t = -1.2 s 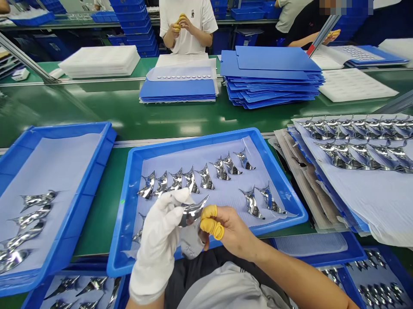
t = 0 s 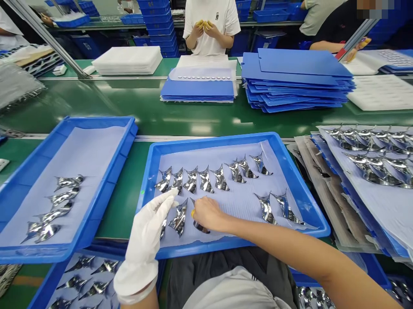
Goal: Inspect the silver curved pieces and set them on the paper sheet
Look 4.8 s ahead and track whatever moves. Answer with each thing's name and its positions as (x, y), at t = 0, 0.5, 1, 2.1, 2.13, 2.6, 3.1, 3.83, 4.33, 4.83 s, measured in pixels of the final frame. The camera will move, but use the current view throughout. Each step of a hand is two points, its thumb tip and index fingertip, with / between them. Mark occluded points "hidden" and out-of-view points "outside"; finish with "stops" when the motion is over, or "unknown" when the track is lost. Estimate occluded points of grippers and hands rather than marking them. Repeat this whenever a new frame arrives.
silver curved piece: (266, 208) (258, 209) (244, 212) (233, 217) (233, 218) (235, 228) (229, 225) (228, 232) (236, 226) (228, 219)
right hand: (199, 212)/(199, 215) (250, 199)/(248, 200) (249, 209)/(242, 207) (237, 217)/(240, 230) (237, 218)/(240, 230) (235, 211)/(235, 222) (233, 212)/(234, 226) (233, 230)/(230, 240) (241, 226)/(240, 240) (236, 230)/(230, 235)

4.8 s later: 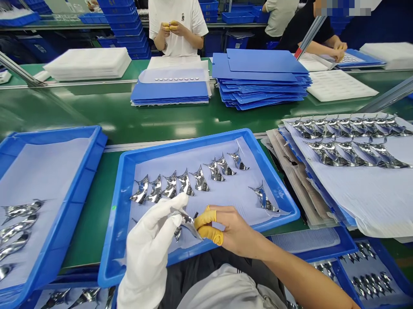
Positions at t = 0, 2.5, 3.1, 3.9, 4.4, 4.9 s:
silver curved piece: (264, 198) (202, 222) (202, 226) (199, 221) (197, 230) (200, 229)
left hand: (176, 213)/(177, 199) (179, 211)/(190, 198) (191, 200)/(194, 192) (190, 195)/(193, 186) (196, 209)/(201, 201) (192, 203)/(196, 193)
right hand: (198, 232)/(196, 238) (207, 219)/(213, 228) (209, 214)/(211, 225) (207, 216)/(208, 224) (199, 230)/(206, 233) (208, 226)/(211, 232)

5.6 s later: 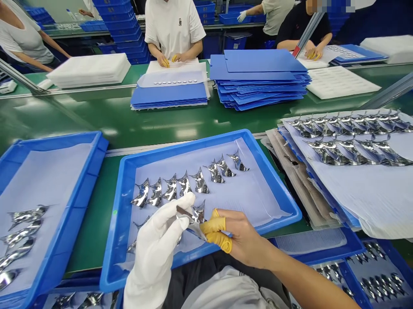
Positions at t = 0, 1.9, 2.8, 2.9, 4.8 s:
silver curved piece: (192, 225) hidden hidden hidden (224, 214)
silver curved piece: (28, 215) (28, 215) (37, 220) (39, 220) (237, 206)
silver curved piece: (15, 253) (15, 253) (29, 256) (31, 253) (201, 208)
silver curved piece: (8, 279) (8, 279) (23, 279) (26, 277) (190, 207)
left hand: (183, 216)/(182, 199) (28, 274)/(35, 274) (13, 266)/(7, 269) (15, 265)/(9, 269) (182, 206)/(190, 204)
right hand: (207, 237)/(204, 244) (176, 203)/(171, 203) (55, 219)/(56, 211) (56, 220)/(57, 212) (250, 219)/(248, 220)

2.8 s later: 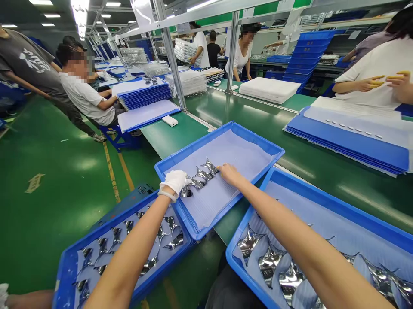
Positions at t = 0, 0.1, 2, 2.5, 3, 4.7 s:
silver curved piece: (210, 167) (210, 168) outside outside outside outside
silver curved piece: (196, 182) (197, 181) outside outside outside outside
silver curved piece: (185, 190) (186, 190) outside outside outside outside
blue plastic tray with paper liner: (326, 253) (326, 253) (326, 253) (326, 253) (326, 253) (329, 289)
left hand: (190, 181)/(186, 179) (190, 181)/(186, 179) outside outside outside unknown
right hand: (218, 176)/(219, 171) (217, 176)/(218, 171) outside outside outside outside

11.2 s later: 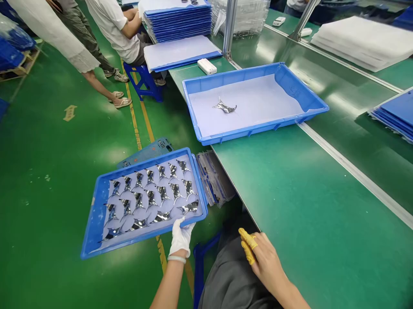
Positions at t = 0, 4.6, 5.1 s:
blue plastic tray of silver pieces: (147, 200) outside outside
left hand: (180, 214)/(183, 212) (340, 255)/(303, 224) unknown
right hand: (247, 245)/(239, 239) outside outside

